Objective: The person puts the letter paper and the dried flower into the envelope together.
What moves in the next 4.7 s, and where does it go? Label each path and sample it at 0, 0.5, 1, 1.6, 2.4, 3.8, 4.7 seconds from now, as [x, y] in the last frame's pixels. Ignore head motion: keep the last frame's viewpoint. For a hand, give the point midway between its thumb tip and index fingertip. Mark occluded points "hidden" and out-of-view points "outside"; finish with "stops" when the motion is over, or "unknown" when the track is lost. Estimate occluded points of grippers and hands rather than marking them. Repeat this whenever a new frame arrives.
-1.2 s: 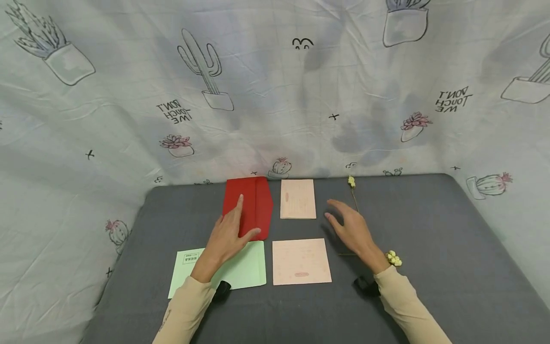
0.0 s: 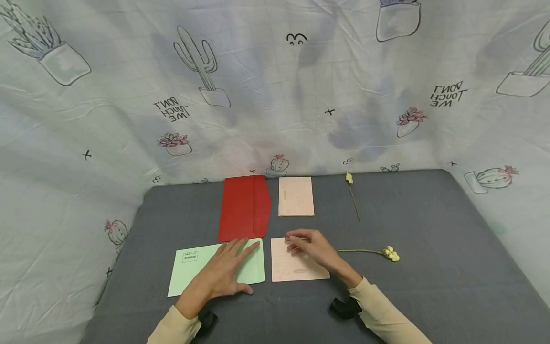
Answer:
right hand: [286, 240] [266, 257] [255, 269] [254, 267] [288, 249] [314, 243] [318, 244]

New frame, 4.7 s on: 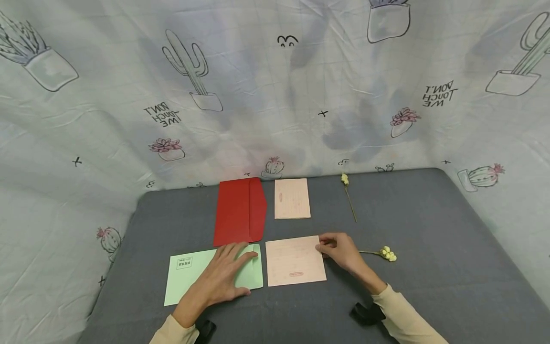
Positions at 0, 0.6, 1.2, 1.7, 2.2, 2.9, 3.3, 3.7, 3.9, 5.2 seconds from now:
large pink letter paper: [295, 261] [292, 258] [285, 264] [284, 259] [281, 260] [272, 263] [263, 266] [270, 263] [268, 264] hidden
right hand: [315, 246] [313, 242] [301, 245] [300, 240] [298, 242] [293, 248] [286, 251] [278, 257] [275, 260] [255, 271]

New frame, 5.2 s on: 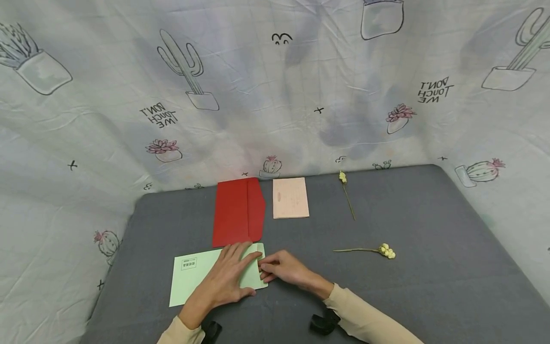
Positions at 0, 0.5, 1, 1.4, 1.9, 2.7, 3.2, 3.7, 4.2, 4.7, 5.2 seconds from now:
dried flower with wide yellow head: [369, 249] [369, 249] [369, 249] [369, 249] [369, 249] [369, 241] [367, 240] [360, 238] [349, 233] [332, 236] [299, 244]
right hand: [255, 270] [264, 261] [311, 238] [359, 229] [391, 242] [391, 247] [391, 252] [383, 248] [375, 237] [356, 236] [323, 243]

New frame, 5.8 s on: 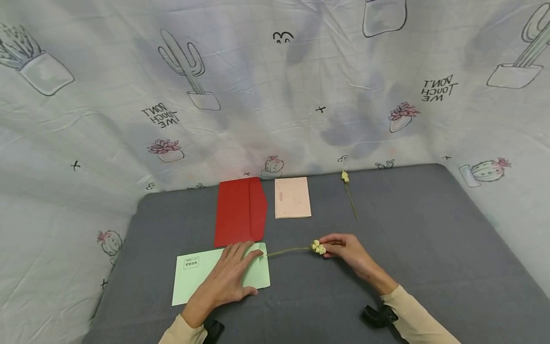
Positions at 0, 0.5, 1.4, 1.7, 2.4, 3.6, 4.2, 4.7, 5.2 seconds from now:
dried flower with wide yellow head: [297, 248] [282, 252] [275, 254] [272, 256] [263, 260] hidden hidden hidden hidden
left hand: [257, 275] [258, 275] [258, 274] [258, 275] [258, 274] [257, 274] [258, 274] [259, 272] [239, 207]
right hand: [319, 245] [301, 247] [281, 252] [277, 253] [263, 254] [256, 250] [272, 238] [266, 226] [253, 214]

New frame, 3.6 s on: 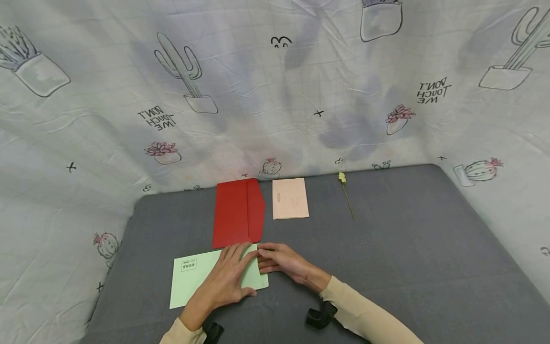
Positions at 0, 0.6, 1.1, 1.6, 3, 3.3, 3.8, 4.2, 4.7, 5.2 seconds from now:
left hand: [256, 276] [257, 276] [258, 274] [238, 209] [244, 204] stops
right hand: [255, 252] [271, 239] [265, 228] [252, 216] [244, 215] [244, 216] [251, 210] [288, 190] [297, 195] [299, 190]

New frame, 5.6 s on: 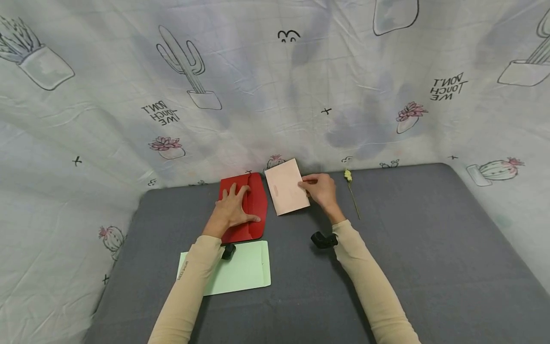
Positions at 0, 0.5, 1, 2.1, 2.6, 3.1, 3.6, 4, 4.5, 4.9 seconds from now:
small pink letter paper: [286, 187] [270, 193] [263, 199] [251, 194] stops
dried flower with small yellow head: [352, 192] [352, 192] [352, 192] [352, 192] [352, 192] [352, 192] [352, 192] [341, 191] [326, 193] [303, 194]
right hand: [298, 182] [281, 190] [274, 196] [250, 200] [248, 202] [295, 185] [338, 183] [347, 187] [332, 183] [307, 185]

